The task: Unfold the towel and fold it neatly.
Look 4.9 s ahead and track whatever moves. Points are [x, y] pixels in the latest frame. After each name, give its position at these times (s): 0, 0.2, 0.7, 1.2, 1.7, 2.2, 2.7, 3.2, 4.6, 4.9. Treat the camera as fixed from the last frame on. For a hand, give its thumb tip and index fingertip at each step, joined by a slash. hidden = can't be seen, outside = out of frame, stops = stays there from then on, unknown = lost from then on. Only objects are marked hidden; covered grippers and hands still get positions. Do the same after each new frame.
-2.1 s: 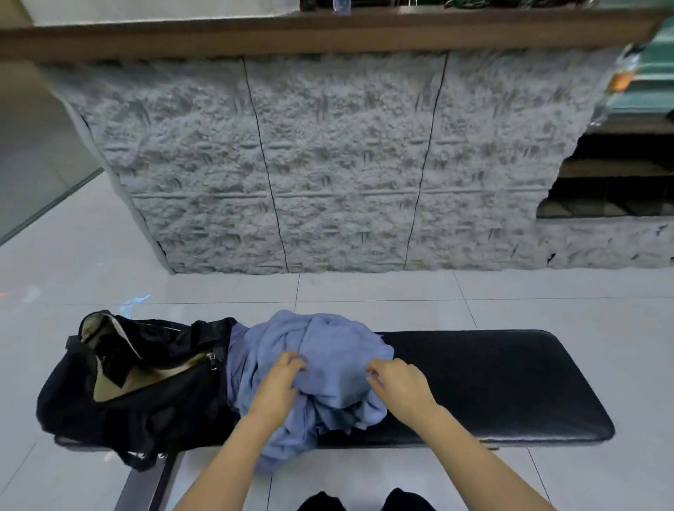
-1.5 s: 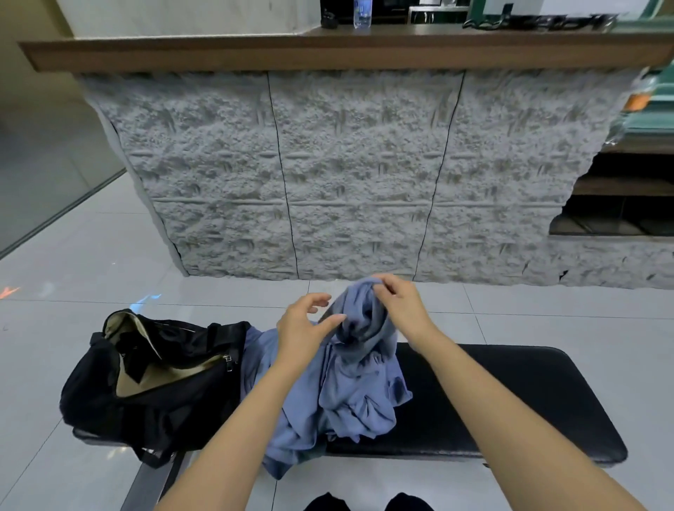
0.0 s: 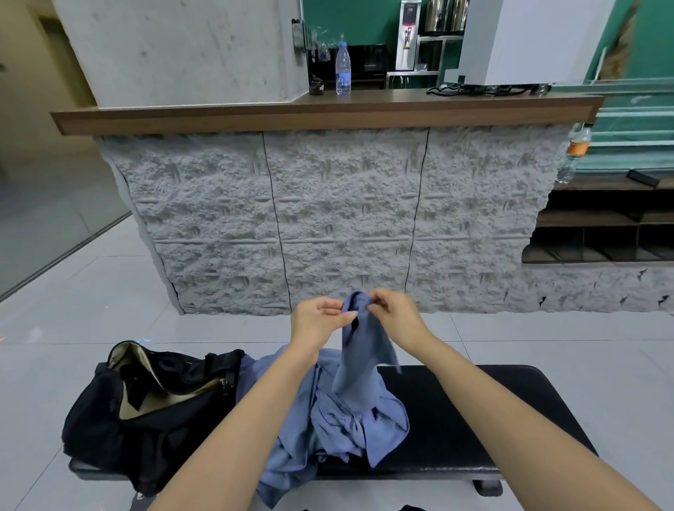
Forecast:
blue towel: [363, 369] [370, 364] [414, 327] [388, 336] [390, 341] [397, 334] [391, 336] [356, 335] [373, 328] [372, 324]
left hand: [353, 315]/[343, 308] [346, 326]/[341, 334] [362, 326]/[353, 328] [372, 281]/[375, 277] [344, 324]/[334, 331] [353, 299]/[370, 301] [365, 318]/[363, 323] [290, 274]/[303, 269] [283, 275]/[284, 270] [276, 276]/[279, 268]
right hand: [373, 306]/[365, 308] [385, 281]/[369, 281] [474, 233]/[465, 227] [417, 278]/[412, 264] [431, 265]/[429, 263] [411, 278]/[418, 277] [403, 267]/[412, 271] [453, 307]/[452, 305] [474, 271]/[473, 272] [476, 270]/[474, 268]

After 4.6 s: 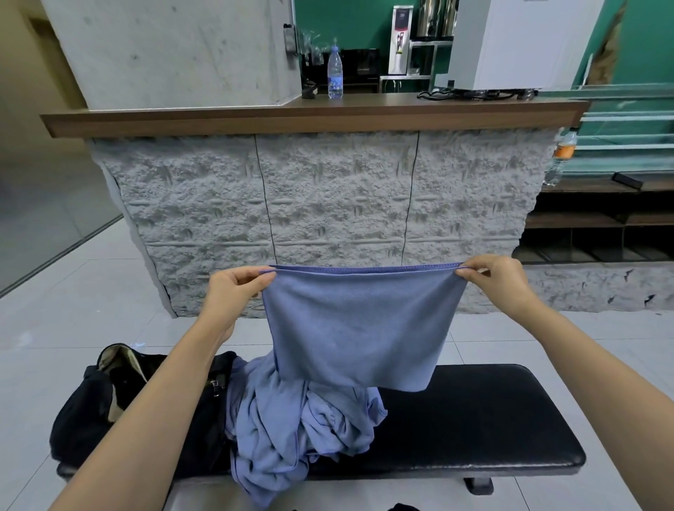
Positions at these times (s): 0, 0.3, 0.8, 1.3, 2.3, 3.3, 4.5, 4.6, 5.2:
blue towel: [360, 327] [359, 323] [360, 322] [369, 352] [364, 344] [469, 336] [456, 393] stops
left hand: [272, 276]/[273, 270] [265, 276]/[268, 269] [263, 276]/[267, 269] [344, 283]/[343, 280] [341, 280]/[344, 270] [429, 294]/[430, 289] [423, 409]/[422, 407] [423, 420]/[428, 413] [424, 416]/[427, 416]
right hand: [459, 270]/[458, 272] [461, 270]/[460, 268] [465, 267]/[465, 266] [386, 284]/[387, 288] [418, 307]/[421, 311] [511, 290]/[510, 288] [491, 429]/[496, 428] [495, 437]/[495, 431] [495, 437]/[490, 428]

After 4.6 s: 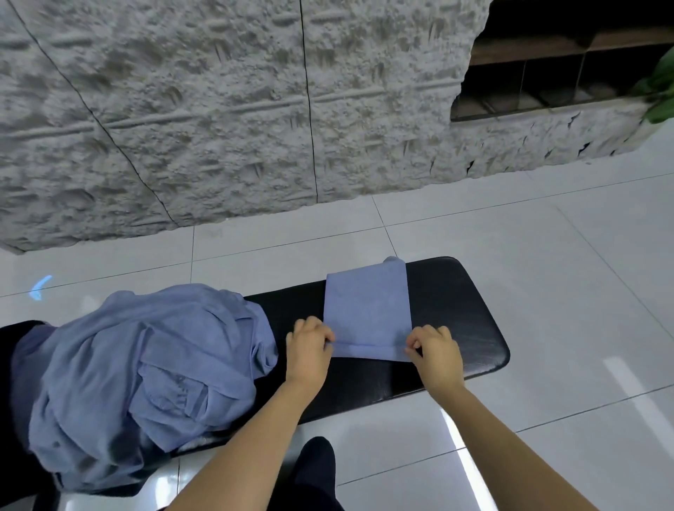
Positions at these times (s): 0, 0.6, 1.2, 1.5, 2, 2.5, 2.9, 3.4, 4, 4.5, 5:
blue towel: [368, 312] [367, 309] [367, 307] [366, 306] [365, 306] [365, 302] [367, 318] [370, 313] [369, 322] [370, 323] [376, 336]
left hand: [326, 354]/[331, 346] [327, 349]/[332, 347] [331, 366]/[334, 351] [319, 370]/[332, 350] [329, 336]/[340, 330] [320, 367]/[336, 342] [325, 338]/[335, 339] [332, 373]/[341, 348] [342, 356]/[350, 343] [345, 346]/[356, 331] [340, 369]/[353, 352]
right hand: [413, 355]/[412, 351] [412, 358]/[407, 349] [413, 375]/[400, 349] [412, 373]/[401, 348] [410, 339]/[400, 332] [408, 357]/[393, 335] [401, 343]/[390, 336] [402, 364]/[391, 340] [402, 358]/[392, 341] [404, 361]/[394, 335] [401, 354]/[392, 340]

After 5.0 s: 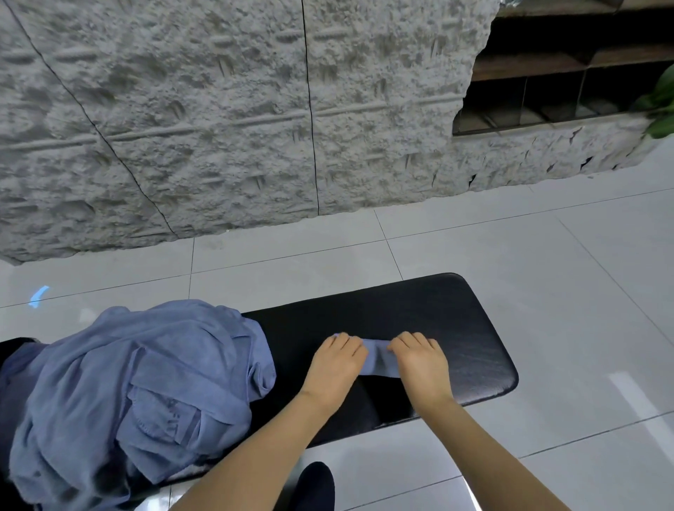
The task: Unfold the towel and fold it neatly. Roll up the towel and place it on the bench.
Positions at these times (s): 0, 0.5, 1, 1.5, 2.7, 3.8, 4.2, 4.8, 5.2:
blue towel: [378, 357] [363, 343] [449, 308] [448, 305] [452, 323] stops
blue towel: hidden hidden hidden hidden [150, 400] [31, 510] [135, 493] [89, 498] outside
left hand: [341, 391]/[354, 373] [351, 344]/[367, 316] [333, 354]/[329, 320] [322, 364]/[322, 334] [77, 381]/[71, 395] [5, 346]/outside [75, 366]/[43, 386] outside outside/[36, 333]
right hand: [405, 376]/[394, 361] [382, 385]/[379, 336] [456, 331]/[440, 286] [444, 323]/[447, 279] [148, 394]/[128, 375] outside outside [162, 303]/[175, 323] [50, 353]/[48, 353]

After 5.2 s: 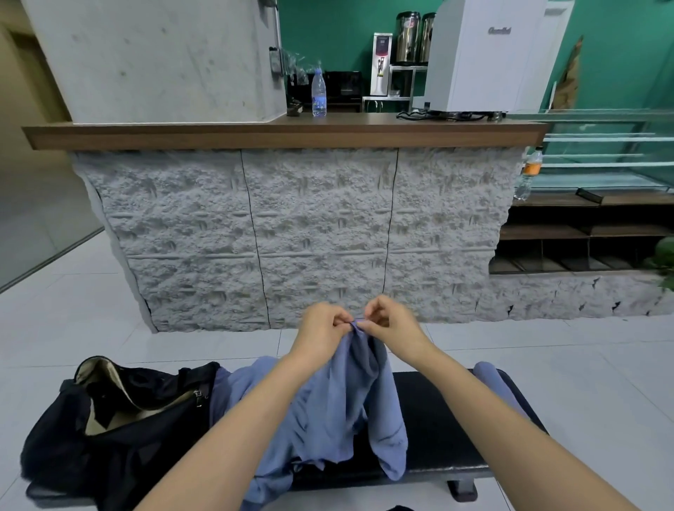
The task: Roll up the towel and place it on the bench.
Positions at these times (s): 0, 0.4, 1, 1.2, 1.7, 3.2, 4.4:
blue towel: [358, 390] [356, 387] [354, 403] [362, 415] [349, 395] [348, 404] [343, 402]
left hand: [344, 323]/[350, 319] [301, 302]/[313, 304] [345, 352]/[355, 336] [342, 356]/[349, 361] [324, 345]/[331, 358] [337, 335]/[346, 337] [338, 320]/[344, 316]
right hand: [360, 324]/[364, 321] [385, 376]/[407, 378] [370, 360]/[374, 356] [362, 368]/[363, 360] [398, 337]/[397, 339] [353, 348]/[341, 334] [352, 363]/[370, 373]

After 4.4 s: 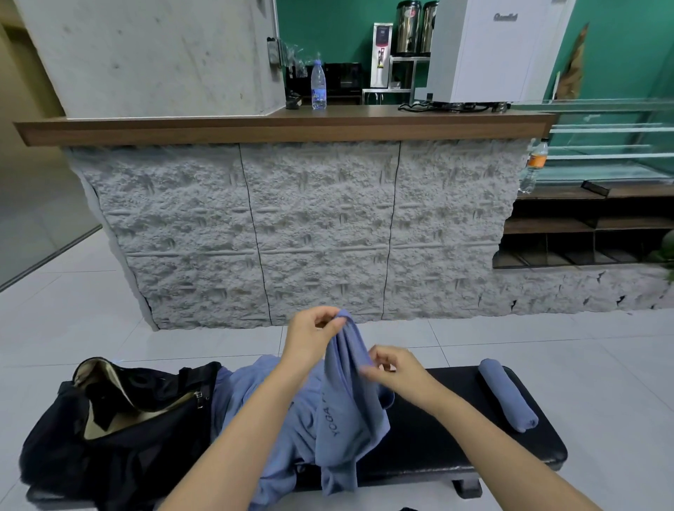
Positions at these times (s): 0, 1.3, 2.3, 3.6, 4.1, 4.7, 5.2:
blue towel: [348, 406] [334, 345] [339, 347] [351, 392] [356, 360] [401, 351] [431, 398]
left hand: [342, 320]/[348, 316] [247, 296]/[248, 288] [249, 292]/[250, 285] [363, 320]/[357, 311] [338, 306]/[347, 299] [366, 311]/[371, 301] [389, 325]/[393, 321]
right hand: [357, 365]/[375, 374] [441, 303]/[443, 308] [439, 314]/[441, 317] [369, 324]/[352, 318] [394, 363]/[400, 354] [460, 322]/[460, 325] [473, 340]/[473, 336]

